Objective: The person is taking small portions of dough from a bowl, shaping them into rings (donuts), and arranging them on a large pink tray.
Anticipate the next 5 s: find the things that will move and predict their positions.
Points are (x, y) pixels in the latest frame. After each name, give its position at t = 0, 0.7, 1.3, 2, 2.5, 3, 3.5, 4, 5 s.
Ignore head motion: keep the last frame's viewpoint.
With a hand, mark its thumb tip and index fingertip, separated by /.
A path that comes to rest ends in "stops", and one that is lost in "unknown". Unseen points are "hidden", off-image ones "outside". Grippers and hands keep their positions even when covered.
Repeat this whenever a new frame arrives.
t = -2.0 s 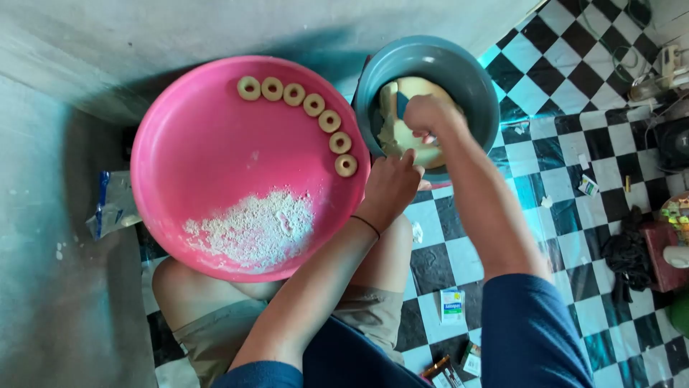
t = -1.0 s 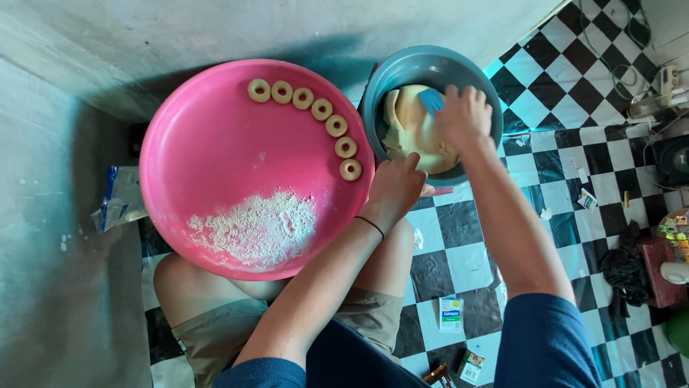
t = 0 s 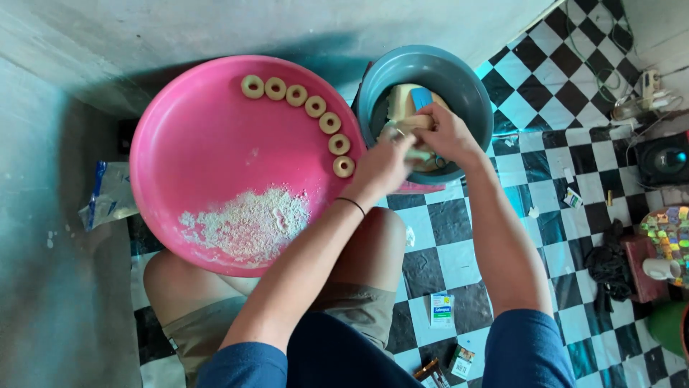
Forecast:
small portion of pale dough: (415, 125) (434, 138) (456, 145) (290, 231) (358, 221) (296, 210) (249, 251) (258, 249) (273, 246)
left hand: (415, 165)/(419, 141) (426, 141)/(412, 149) (435, 129)/(430, 102) (266, 207)/(295, 205) (378, 215)/(359, 206) (309, 205)/(308, 185) (218, 221)/(242, 252) (217, 239)/(243, 207) (262, 256)/(266, 245)
right hand: (419, 133)/(417, 116) (434, 138)/(435, 128) (457, 153)/(452, 124) (289, 240)/(290, 222) (342, 208)/(323, 196) (396, 153)/(410, 124) (275, 230)/(265, 212) (219, 268)/(217, 205) (298, 239)/(293, 228)

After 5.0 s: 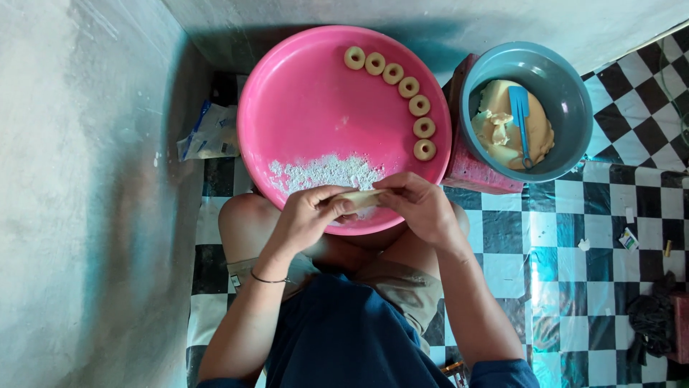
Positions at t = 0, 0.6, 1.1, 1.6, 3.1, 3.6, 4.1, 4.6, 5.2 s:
small portion of pale dough: (361, 198) (353, 174) (356, 198) (361, 202) (361, 206) (358, 194) (361, 198) (360, 202) (356, 202)
left hand: (355, 203)/(355, 196) (346, 187)/(338, 176) (361, 206)/(356, 184) (350, 201)/(352, 187) (362, 211)/(361, 197) (329, 194)/(333, 184) (353, 201)/(355, 184) (359, 209)/(358, 192) (346, 202)/(344, 187)
right hand: (380, 199)/(377, 188) (370, 197)/(377, 184) (368, 204)/(366, 190) (380, 208)/(378, 197) (375, 205)/(370, 193) (386, 198)/(389, 188) (364, 207)/(369, 177) (368, 212)/(368, 194) (374, 212)/(367, 196)

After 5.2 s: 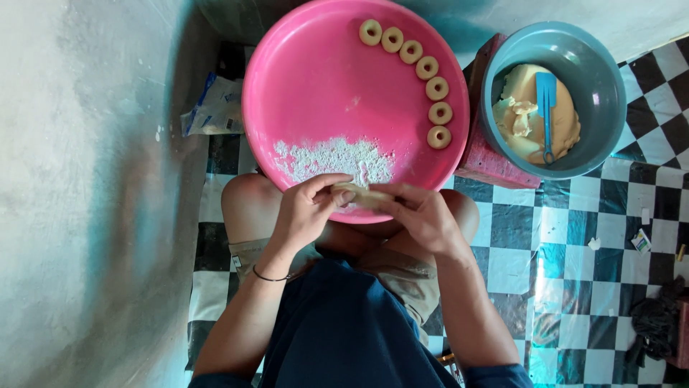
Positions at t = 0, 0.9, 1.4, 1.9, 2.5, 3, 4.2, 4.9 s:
small portion of pale dough: (362, 195) (365, 184) (352, 195) (358, 196) (359, 189) (361, 199) (362, 177) (354, 201)
left hand: (351, 195)/(350, 179) (358, 204)/(362, 186) (362, 202)/(357, 190) (332, 192)/(339, 181) (356, 196)/(356, 174) (360, 202)/(354, 186) (345, 186)/(336, 176) (373, 204)/(361, 191)
right hand: (380, 206)/(374, 189) (371, 196)/(379, 179) (366, 209)/(366, 193) (384, 201)/(385, 187) (377, 190)/(380, 165) (358, 219)/(361, 182) (377, 196)/(385, 179) (363, 217)/(356, 188)

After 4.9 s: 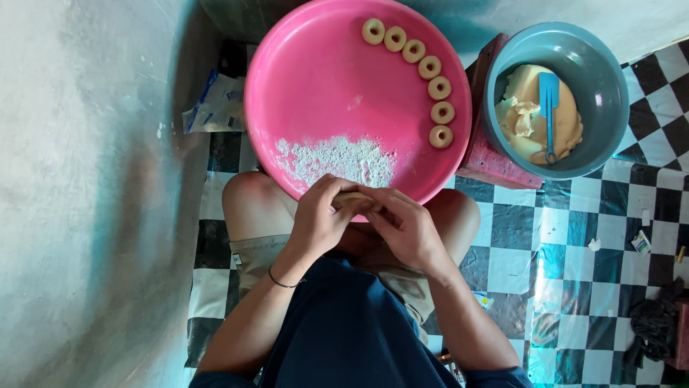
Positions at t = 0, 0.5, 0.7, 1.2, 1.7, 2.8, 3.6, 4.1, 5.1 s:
small portion of pale dough: (355, 200) (368, 196) (367, 190) (366, 194) (366, 199) (363, 183) (364, 194) (364, 184) (365, 198)
left hand: (374, 204)/(362, 191) (355, 203)/(356, 188) (335, 188)/(336, 174) (362, 204)/(362, 185) (357, 203)/(356, 189) (362, 206)/(365, 185) (346, 201)/(348, 185) (347, 188)/(351, 174) (359, 201)/(362, 192)
right hand: (364, 216)/(357, 188) (391, 193)/(387, 174) (408, 193)/(407, 178) (374, 199)/(379, 166) (366, 205)/(362, 185) (369, 196)/(370, 175) (388, 196)/(383, 179) (364, 205)/(371, 186) (358, 209)/(360, 191)

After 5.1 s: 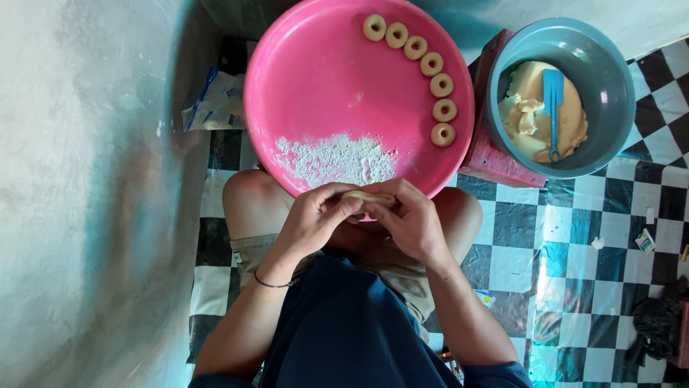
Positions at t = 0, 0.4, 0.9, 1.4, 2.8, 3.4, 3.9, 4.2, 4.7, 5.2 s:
small portion of pale dough: (367, 197) (366, 199) (367, 176) (354, 201) (370, 182) (358, 199) (367, 195) (366, 186) (370, 195) (361, 207)
left hand: (361, 201)/(364, 191) (350, 202)/(352, 190) (358, 194)/(347, 178) (371, 208)/(363, 186) (355, 198)/(360, 161) (370, 204)/(363, 190) (346, 202)/(348, 190) (335, 191)/(335, 178) (359, 201)/(350, 175) (371, 215)/(367, 194)
right hand: (361, 208)/(362, 190) (382, 208)/(377, 190) (377, 200)/(389, 181) (377, 206)/(370, 195) (358, 207)/(380, 187) (371, 208)/(371, 190) (389, 199)/(391, 182) (400, 193)/(404, 179) (382, 207)/(382, 187) (375, 226)/(377, 195)

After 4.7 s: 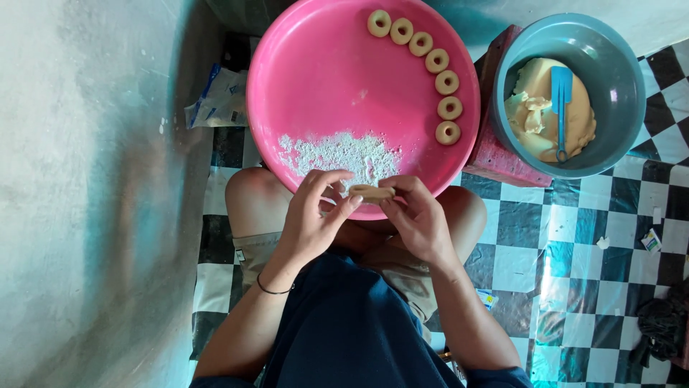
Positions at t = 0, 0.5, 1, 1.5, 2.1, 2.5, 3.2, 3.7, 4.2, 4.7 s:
small portion of pale dough: (371, 193) (363, 205) (360, 207) (367, 203) (363, 187) (371, 203) (373, 209) (370, 205) (366, 197) (381, 187)
left hand: (361, 199)/(351, 173) (372, 213)/(369, 192) (368, 219)/(361, 201) (351, 210)/(362, 192) (366, 212)/(359, 173) (372, 221)/(367, 175) (376, 223)/(372, 195) (359, 207)/(364, 194) (342, 197)/(344, 182) (369, 217)/(376, 192)
right hand: (384, 205)/(384, 185) (376, 224)/(379, 193) (371, 228)/(376, 205) (383, 219)/(380, 196) (372, 216)/(373, 197) (372, 209)/(379, 190) (374, 216)/(374, 199) (387, 202)/(381, 194) (395, 211)/(397, 195) (369, 201)/(392, 181)

